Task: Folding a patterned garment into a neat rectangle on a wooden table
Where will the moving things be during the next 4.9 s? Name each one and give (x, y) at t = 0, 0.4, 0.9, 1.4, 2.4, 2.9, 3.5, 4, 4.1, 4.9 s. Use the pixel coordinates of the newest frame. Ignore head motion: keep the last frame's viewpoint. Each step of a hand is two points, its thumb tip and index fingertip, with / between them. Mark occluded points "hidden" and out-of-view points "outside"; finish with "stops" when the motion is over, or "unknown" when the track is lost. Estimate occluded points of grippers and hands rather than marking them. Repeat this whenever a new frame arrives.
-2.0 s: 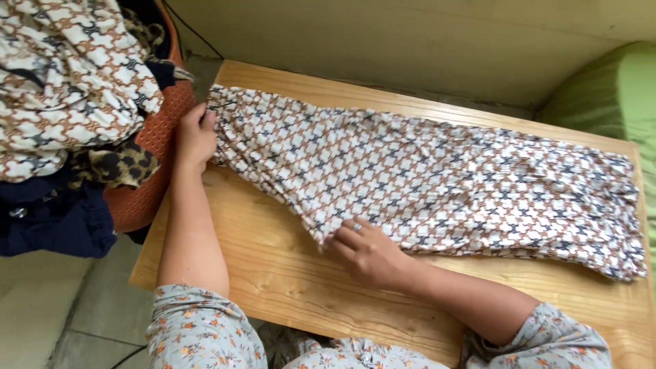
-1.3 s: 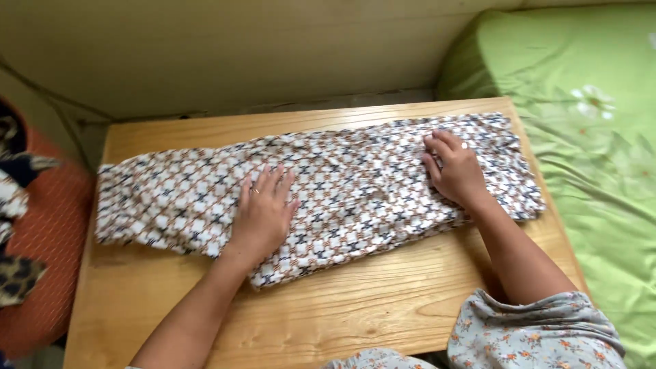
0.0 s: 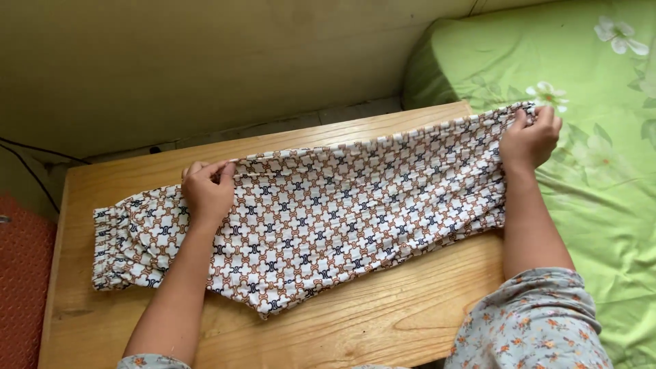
white trousers with brown and navy pattern: (328, 213) (321, 213) (317, 213) (296, 207) (281, 203) (282, 205) (296, 212) (303, 204) (304, 204) (308, 209)
left hand: (231, 167)/(227, 164) (238, 170)/(227, 172) (252, 183)/(239, 167) (272, 223)/(245, 186) (307, 271)/(289, 266) (314, 272)/(300, 270) (297, 230)/(288, 197) (302, 242)/(277, 200) (305, 243)/(277, 199) (207, 226)/(170, 207)
right hand: (521, 112)/(532, 114) (497, 120)/(508, 122) (479, 135)/(501, 122) (370, 214)/(372, 177) (481, 179)/(495, 185) (492, 167)/(502, 172) (371, 195)/(361, 176) (334, 185)/(332, 153) (325, 188)/(323, 157) (219, 225)/(214, 186)

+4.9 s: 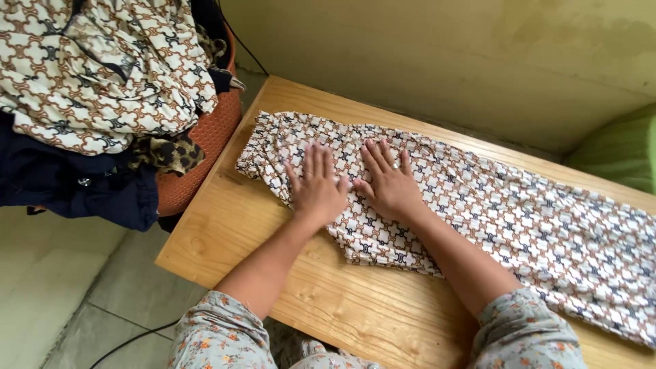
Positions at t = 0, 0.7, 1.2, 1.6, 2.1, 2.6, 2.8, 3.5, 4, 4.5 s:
white trousers with brown and navy pattern: (441, 210) (415, 203) (429, 189) (423, 194) (426, 201) (436, 196) (434, 193) (442, 195) (433, 193) (436, 196)
left hand: (346, 176)/(325, 144) (325, 168)/(303, 138) (413, 244)/(432, 213) (411, 250)/(431, 214) (343, 236)/(397, 243) (340, 184)/(334, 185) (342, 181)/(335, 176) (401, 203)/(418, 177) (437, 237)/(435, 191) (403, 193)/(381, 155)
right hand: (354, 180)/(364, 145) (568, 231)/(601, 210) (474, 249)/(498, 212) (588, 265)/(616, 241) (555, 312)/(554, 267) (650, 322)/(642, 296) outside (561, 242)/(596, 219) (496, 241)/(513, 209) (591, 261)/(611, 234)

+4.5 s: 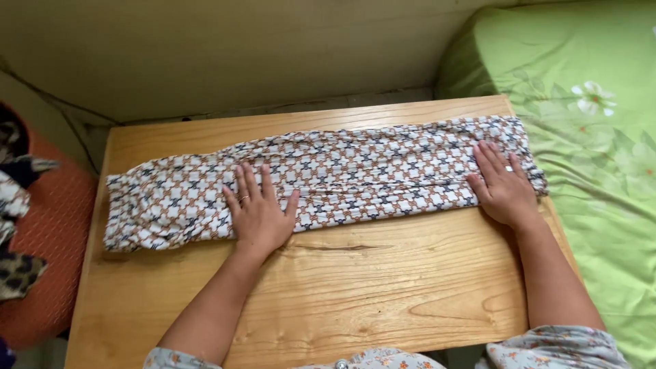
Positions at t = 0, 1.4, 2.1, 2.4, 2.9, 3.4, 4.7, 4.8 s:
white trousers with brown and navy pattern: (328, 178) (346, 177) (382, 175) (381, 175) (380, 161) (417, 166) (409, 167) (395, 173)
left hand: (295, 190)/(261, 164) (160, 215)/(117, 224) (298, 191)/(277, 165) (285, 188)/(276, 170) (276, 166)/(261, 143) (357, 180)/(334, 149) (382, 216)/(346, 180) (378, 237)/(341, 206)
right hand: (471, 176)/(476, 146) (228, 225)/(231, 183) (294, 159)/(273, 168) (289, 170)/(284, 174) (381, 131)/(364, 121) (473, 153)/(450, 145) (500, 137)/(507, 116) (478, 128)/(482, 105)

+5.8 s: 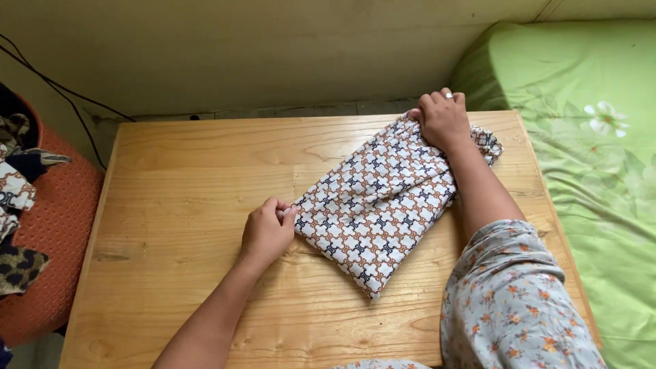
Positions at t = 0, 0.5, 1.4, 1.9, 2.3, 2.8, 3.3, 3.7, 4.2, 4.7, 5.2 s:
white trousers with brown and navy pattern: (387, 197) (396, 181) (395, 185) (392, 183) (389, 191) (382, 197) (362, 188) (350, 179) (357, 182) (350, 184) (353, 180)
left hand: (295, 208)/(287, 213) (375, 255)/(365, 210) (315, 203)/(302, 182) (306, 203)/(297, 201) (282, 197)/(286, 198) (359, 250)/(339, 202) (306, 249)/(337, 211) (296, 237)/(299, 188) (300, 224)/(290, 187) (311, 201)/(286, 169) (317, 211)/(282, 180)
right hand: (411, 110)/(423, 109) (366, 203)/(350, 171) (412, 228)/(386, 211) (373, 274)/(356, 263) (362, 286)/(355, 280) (396, 261)/(376, 229) (469, 164)/(471, 158) (453, 154)/(457, 162) (454, 166)/(457, 169) (367, 185)/(385, 144) (366, 191)/(366, 154)

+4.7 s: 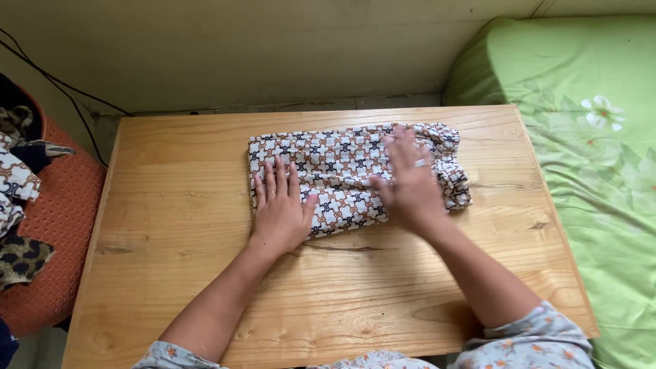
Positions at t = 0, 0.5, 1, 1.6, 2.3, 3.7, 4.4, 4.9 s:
white trousers with brown and navy pattern: (354, 176) (356, 172) (364, 173) (369, 203) (404, 189) (409, 165) stops
left hand: (314, 194)/(289, 162) (321, 203)/(286, 173) (311, 190)/(313, 166) (307, 191)/(337, 183) (345, 215)/(357, 207) (413, 152)/(416, 118) (404, 150)/(390, 115) (362, 152)/(344, 157)
right hand: (370, 177)/(388, 136) (369, 184)/(369, 146) (329, 227)/(330, 180) (386, 251)/(362, 230) (453, 234)/(438, 221) (423, 146)/(432, 118) (421, 152)/(434, 124) (464, 152)/(482, 144)

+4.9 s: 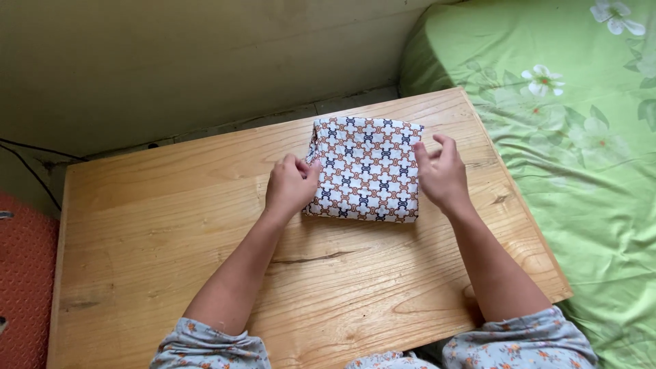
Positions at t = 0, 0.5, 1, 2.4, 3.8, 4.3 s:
left hand: (319, 162)/(303, 170) (308, 184)/(303, 191) (312, 200)/(306, 205) (319, 153)/(317, 158) (309, 122)/(304, 124) (363, 168)/(338, 132)
right hand: (415, 145)/(432, 134) (409, 177)/(422, 163) (411, 208)/(421, 207) (418, 143)/(412, 148) (420, 125)/(420, 131) (370, 156)/(383, 123)

